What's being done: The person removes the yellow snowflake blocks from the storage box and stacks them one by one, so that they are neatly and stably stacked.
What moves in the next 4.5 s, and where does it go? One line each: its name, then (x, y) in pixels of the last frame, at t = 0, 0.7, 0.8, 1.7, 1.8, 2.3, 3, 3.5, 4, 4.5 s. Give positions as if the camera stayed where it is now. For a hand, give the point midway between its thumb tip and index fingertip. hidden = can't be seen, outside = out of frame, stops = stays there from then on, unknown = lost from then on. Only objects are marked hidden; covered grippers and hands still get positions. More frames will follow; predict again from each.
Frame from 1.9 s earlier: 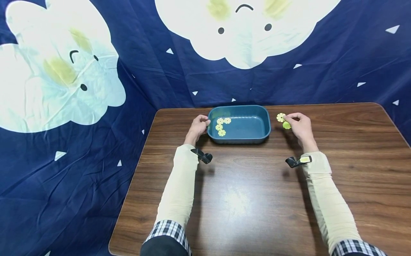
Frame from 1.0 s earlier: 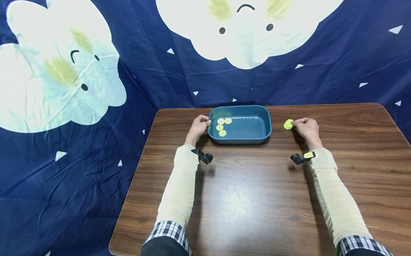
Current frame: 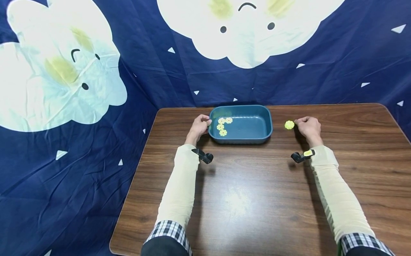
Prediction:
right hand: (293, 121) (294, 116) (292, 115) (263, 111) (260, 111) (244, 115) (227, 121) (221, 127) (219, 132) (220, 132)

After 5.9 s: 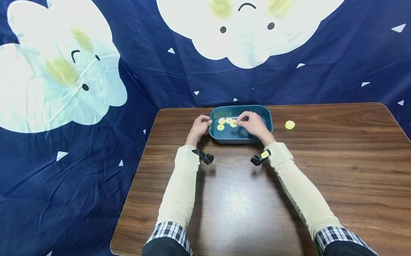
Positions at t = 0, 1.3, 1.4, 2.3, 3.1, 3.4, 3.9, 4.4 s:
yellow snowflake block: (234, 124) (274, 113) (278, 113) (291, 122) stops
right hand: (231, 122) (273, 112) (277, 113) (292, 121) (293, 121) (293, 120) (296, 119) (289, 115)

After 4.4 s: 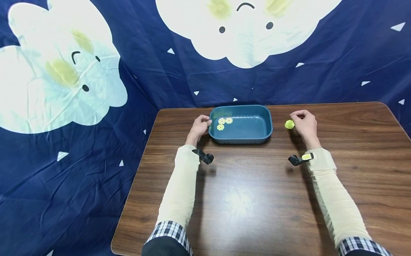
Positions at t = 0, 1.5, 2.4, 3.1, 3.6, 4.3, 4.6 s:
right hand: (289, 114) (243, 111) (226, 119) (224, 120) (224, 122) (229, 123) (228, 123)

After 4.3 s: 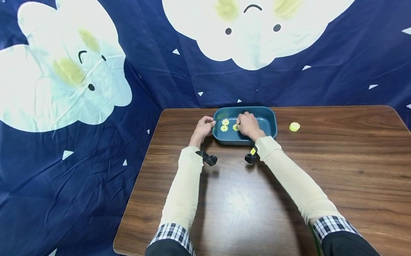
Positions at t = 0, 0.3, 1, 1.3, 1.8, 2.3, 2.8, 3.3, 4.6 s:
yellow snowflake block: (236, 127) (235, 127) (239, 121) (244, 119) (253, 115) (263, 113) (276, 113) (288, 116) (296, 126)
right hand: (233, 125) (231, 125) (236, 119) (241, 117) (252, 113) (262, 111) (275, 112) (287, 114) (297, 124)

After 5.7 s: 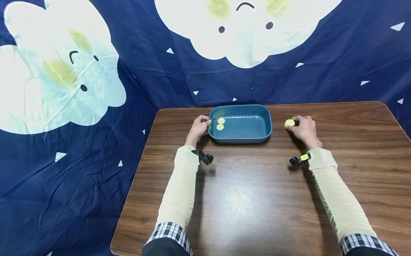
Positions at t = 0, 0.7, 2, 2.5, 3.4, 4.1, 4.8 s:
right hand: (286, 123) (288, 118) (249, 110) (231, 116) (219, 123) (215, 127) (220, 128)

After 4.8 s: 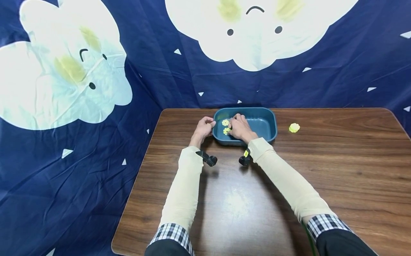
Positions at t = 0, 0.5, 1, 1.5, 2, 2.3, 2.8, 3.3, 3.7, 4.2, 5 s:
yellow snowflake block: (227, 131) (228, 127) (233, 124) (243, 120) (257, 118) (266, 116) (277, 115) (286, 116) (292, 117) (298, 122) (296, 125)
right hand: (224, 131) (226, 125) (231, 122) (242, 118) (256, 116) (265, 114) (275, 114) (285, 115) (292, 117) (297, 121) (297, 125)

